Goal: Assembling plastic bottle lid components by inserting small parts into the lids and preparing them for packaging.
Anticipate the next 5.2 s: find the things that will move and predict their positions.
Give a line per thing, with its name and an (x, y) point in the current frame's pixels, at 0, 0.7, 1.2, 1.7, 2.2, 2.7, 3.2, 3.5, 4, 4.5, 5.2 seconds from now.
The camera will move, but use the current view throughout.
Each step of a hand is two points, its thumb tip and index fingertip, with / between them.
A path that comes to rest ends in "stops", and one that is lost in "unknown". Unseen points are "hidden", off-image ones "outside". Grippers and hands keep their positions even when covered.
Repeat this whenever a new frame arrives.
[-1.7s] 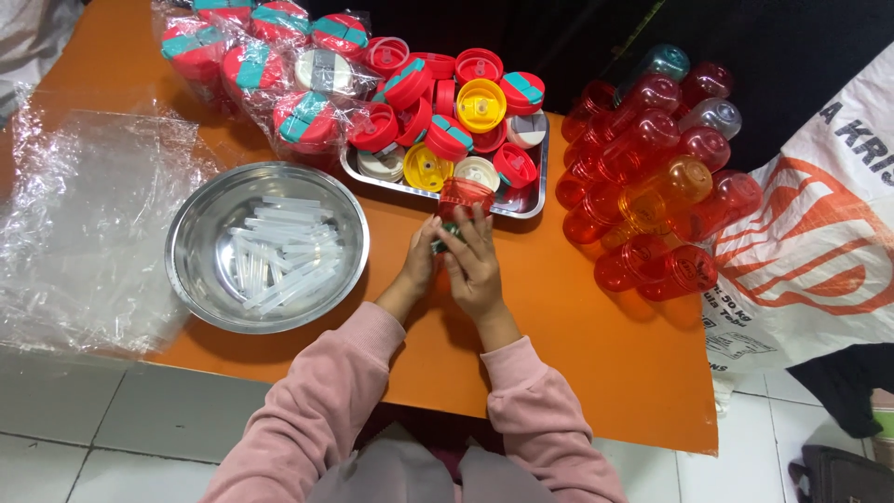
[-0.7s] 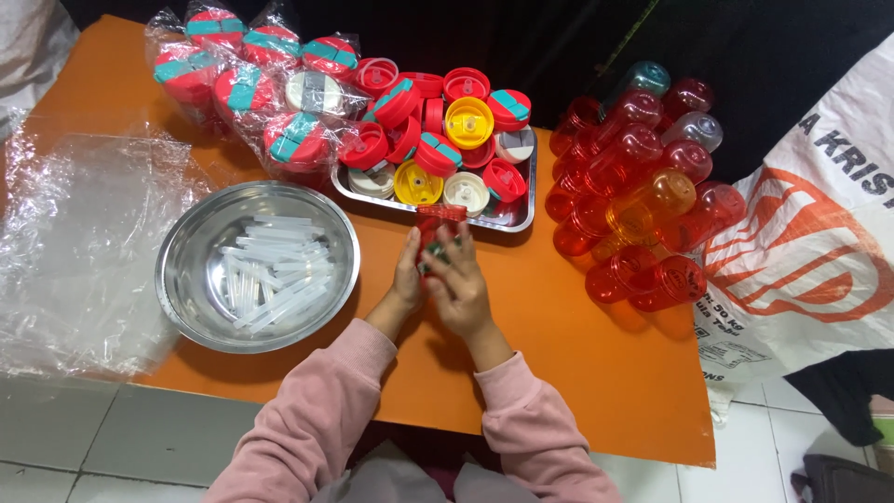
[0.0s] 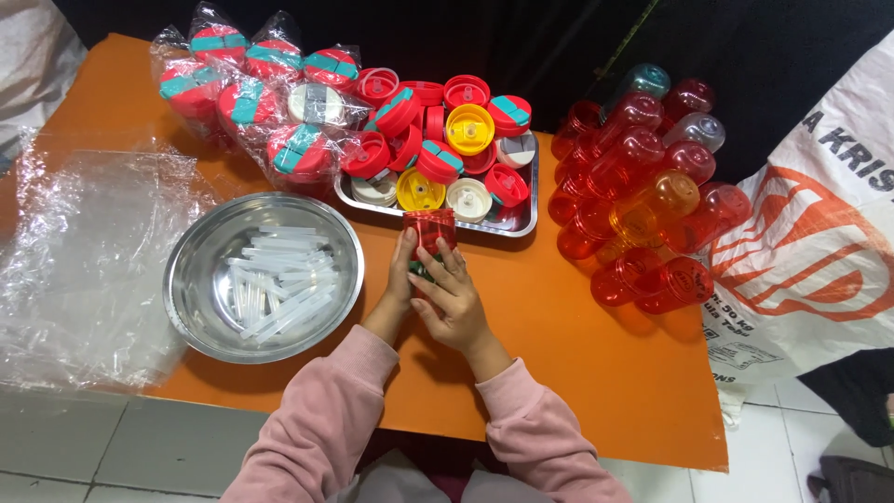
red translucent plastic bottle: (429, 240) (444, 247) (440, 249) (445, 256) (446, 264) (451, 262) (445, 265) (443, 261) (427, 259) stops
green and zebra-striped cloth: (420, 267) (428, 271) (433, 269) (448, 261) (477, 248) (475, 253) (454, 258) (446, 263) (444, 264) (453, 261) (453, 260)
left hand: (419, 229)/(435, 222) (420, 229)/(443, 235) (422, 233)/(457, 230) (420, 236)/(446, 233) (420, 236)/(454, 235) (423, 241)/(453, 237) (425, 241)/(446, 231) (426, 246)/(435, 223) (398, 236)/(436, 222) (390, 234)/(446, 227) (404, 237)/(442, 231)
right hand: (410, 299)/(407, 275) (421, 299)/(415, 278) (426, 301)/(422, 271) (438, 296)/(440, 258) (472, 285)/(469, 247) (473, 287)/(462, 255) (451, 290)/(441, 262) (441, 294)/(435, 264) (441, 297)/(433, 265) (438, 296)/(445, 258) (442, 293)/(446, 255)

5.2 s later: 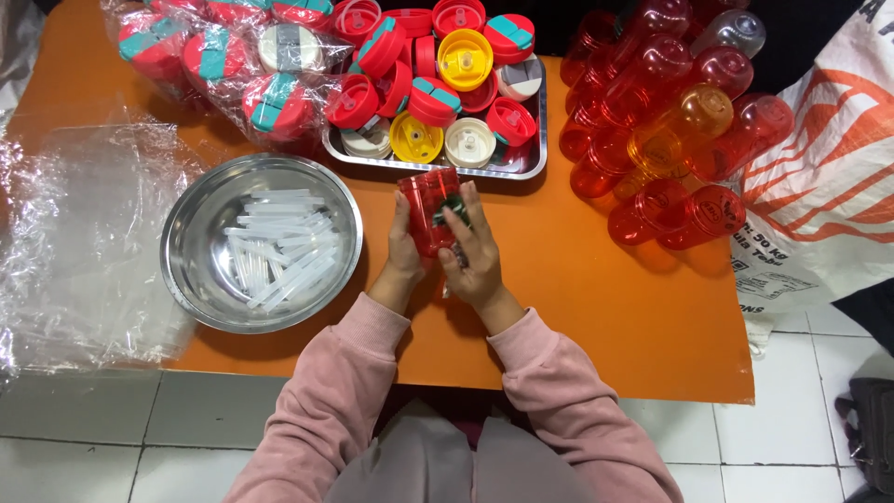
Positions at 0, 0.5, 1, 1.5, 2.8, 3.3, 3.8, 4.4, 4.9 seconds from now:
red translucent plastic bottle: (432, 212) (448, 219) (447, 217) (452, 218) (450, 215) (443, 213) (440, 226) (436, 217) (425, 192)
green and zebra-striped cloth: (451, 212) (474, 200) (460, 209) (477, 203) (463, 208) (449, 216) (453, 217) (462, 195) (445, 208)
left hand: (399, 191)/(440, 180) (422, 199)/(453, 189) (435, 204)/(451, 182) (441, 209)/(446, 174) (452, 218)/(430, 171) (426, 200)/(434, 173) (399, 197)/(436, 180) (399, 192)/(442, 177) (385, 179)/(448, 173)
right hand: (442, 249)/(444, 207) (463, 236)/(467, 195) (457, 231)/(450, 204) (479, 223)/(477, 205) (466, 223)/(462, 210) (453, 229)/(447, 215) (456, 238)/(448, 221) (480, 223)/(464, 198) (450, 241)/(442, 214)

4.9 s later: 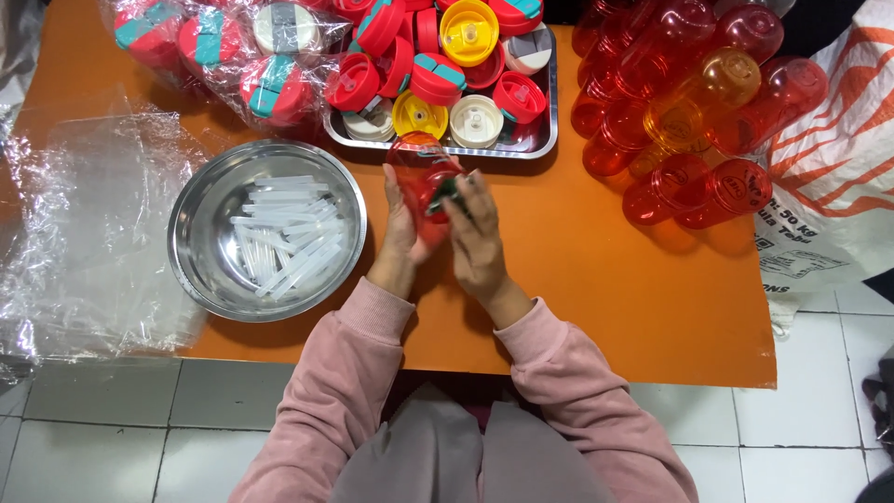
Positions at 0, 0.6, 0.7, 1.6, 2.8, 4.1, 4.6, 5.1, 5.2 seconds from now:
red translucent plastic bottle: (425, 176) (443, 168) (449, 176) (422, 174) (444, 166) (441, 191) (427, 186) stops
green and zebra-striped cloth: (444, 193) (465, 187) (483, 183) (427, 205) (465, 195) (425, 218) (420, 214) (427, 203) (411, 219)
left hand: (383, 164)/(449, 156) (421, 178)/(434, 156) (429, 185)/(444, 161) (383, 170)/(435, 155) (419, 183)/(421, 153) (420, 184)/(443, 164) (398, 180)/(440, 163) (400, 170)/(434, 162) (399, 177)/(437, 174)
right hand: (451, 226)/(442, 199) (457, 228)/(463, 191) (474, 226)/(480, 186) (443, 230)/(425, 217) (465, 222)/(460, 201) (433, 250)/(419, 220) (426, 257)/(413, 218) (440, 234)/(427, 204) (420, 248)/(407, 222)

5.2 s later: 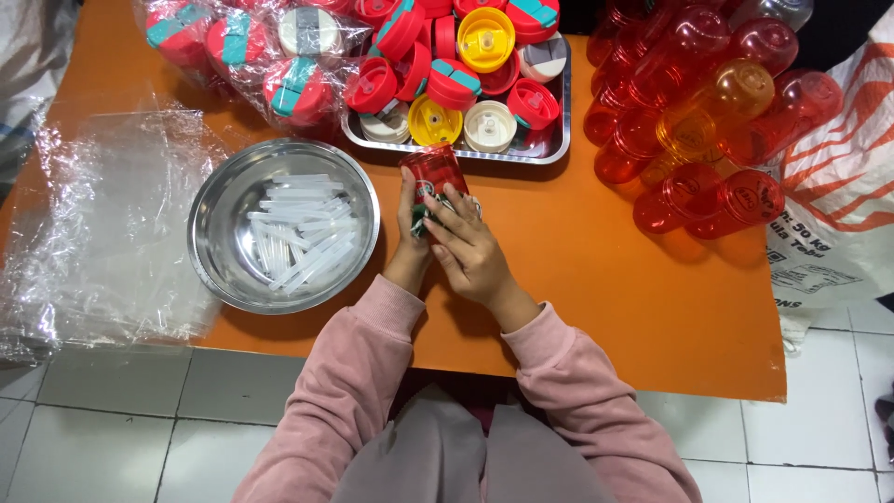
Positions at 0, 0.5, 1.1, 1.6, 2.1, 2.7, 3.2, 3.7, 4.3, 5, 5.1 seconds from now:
red translucent plastic bottle: (436, 187) (447, 198) (452, 193) (451, 205) (450, 204) (459, 192) (474, 200) stops
green and zebra-striped cloth: (423, 218) (465, 184) (457, 186) (470, 183) (477, 194) (502, 195) (512, 243) stops
left hand: (413, 177)/(450, 175) (412, 171)/(458, 162) (444, 176)/(457, 168) (415, 173)/(459, 169) (408, 176)/(457, 166) (475, 199)/(435, 159) (484, 207)/(456, 163) (464, 232)/(438, 184) (313, 279)/(313, 257) (301, 271)/(303, 250) (301, 262)/(298, 240)
right hand: (432, 245)/(419, 220) (461, 233)/(463, 186) (452, 226)/(448, 195) (464, 234)/(467, 192) (480, 222)/(478, 183) (516, 189)/(508, 180) (508, 193)/(506, 191) (545, 192)/(538, 177) (333, 263)/(329, 263) (327, 257)/(327, 251) (326, 248)/(323, 244)

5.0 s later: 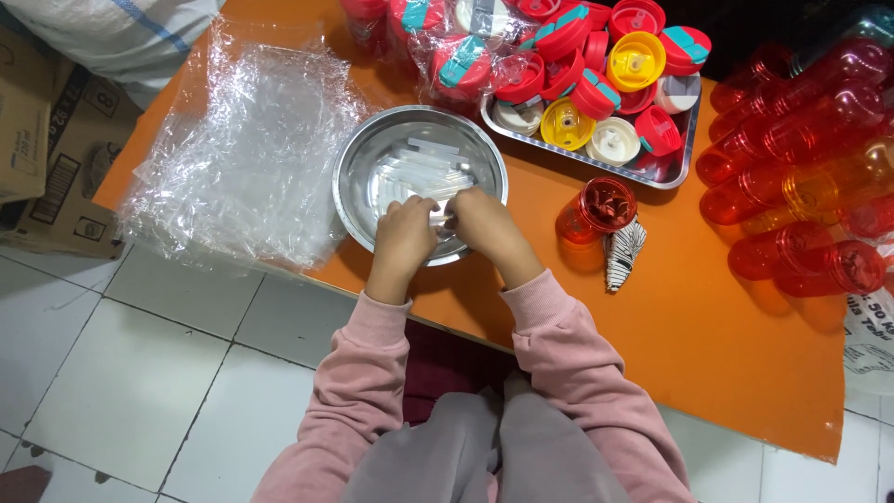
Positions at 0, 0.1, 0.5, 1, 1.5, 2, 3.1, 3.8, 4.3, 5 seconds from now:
green and zebra-striped cloth: (623, 251) (623, 251) (623, 251) (623, 251) (624, 243) (686, 225) (707, 226) (681, 209) (669, 210) (706, 207)
translucent plastic straw: hidden hidden hidden (577, 193) (603, 157) (599, 161) (612, 189) (626, 192) (631, 197) (650, 214)
left hand: (430, 231)/(435, 213) (439, 223)/(438, 203) (451, 210)/(437, 171) (578, 182)/(583, 191) (601, 147)/(619, 129) (590, 160)/(598, 129) (604, 173)/(624, 148) (620, 182)/(638, 156) (621, 189)/(645, 168) (645, 207)/(672, 193)
right hand: (452, 225)/(451, 220) (459, 216)/(454, 212) (484, 203)/(480, 188) (653, 200)/(647, 189) (612, 247)/(615, 213) (702, 218)/(689, 218) (693, 214)/(684, 212) (655, 205)/(671, 213) (642, 211)/(652, 204) (678, 206)/(689, 200)

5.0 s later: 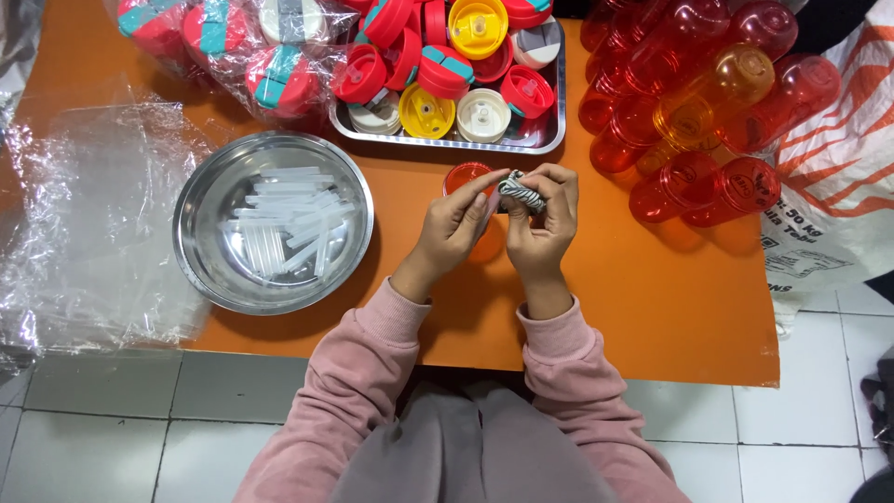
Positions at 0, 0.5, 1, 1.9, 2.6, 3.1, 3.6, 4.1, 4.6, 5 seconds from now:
green and zebra-striped cloth: (520, 193) (507, 201) (507, 197) (498, 210) (517, 205) (502, 204) (523, 197) (536, 194) (542, 210) (541, 208)
translucent plastic straw: (490, 204) (486, 198) (485, 203) (485, 192) (494, 203) (496, 173) (507, 177) (507, 184) stops
left hand: (482, 198)/(506, 175) (477, 190)/(499, 167) (498, 227)/(492, 174) (493, 217)/(485, 178) (507, 219)/(498, 210) (480, 192)/(489, 177) (490, 197)/(497, 184) (491, 197)/(495, 187) (481, 197)/(486, 171) (484, 190)/(489, 175)
right hand: (509, 191)/(522, 180) (494, 200)/(508, 188) (501, 199)/(503, 164) (491, 212)/(499, 164) (512, 204)/(504, 179) (489, 203)/(499, 194) (512, 185)/(524, 179) (524, 182)/(544, 156) (535, 202)/(542, 179) (537, 198)/(540, 174)

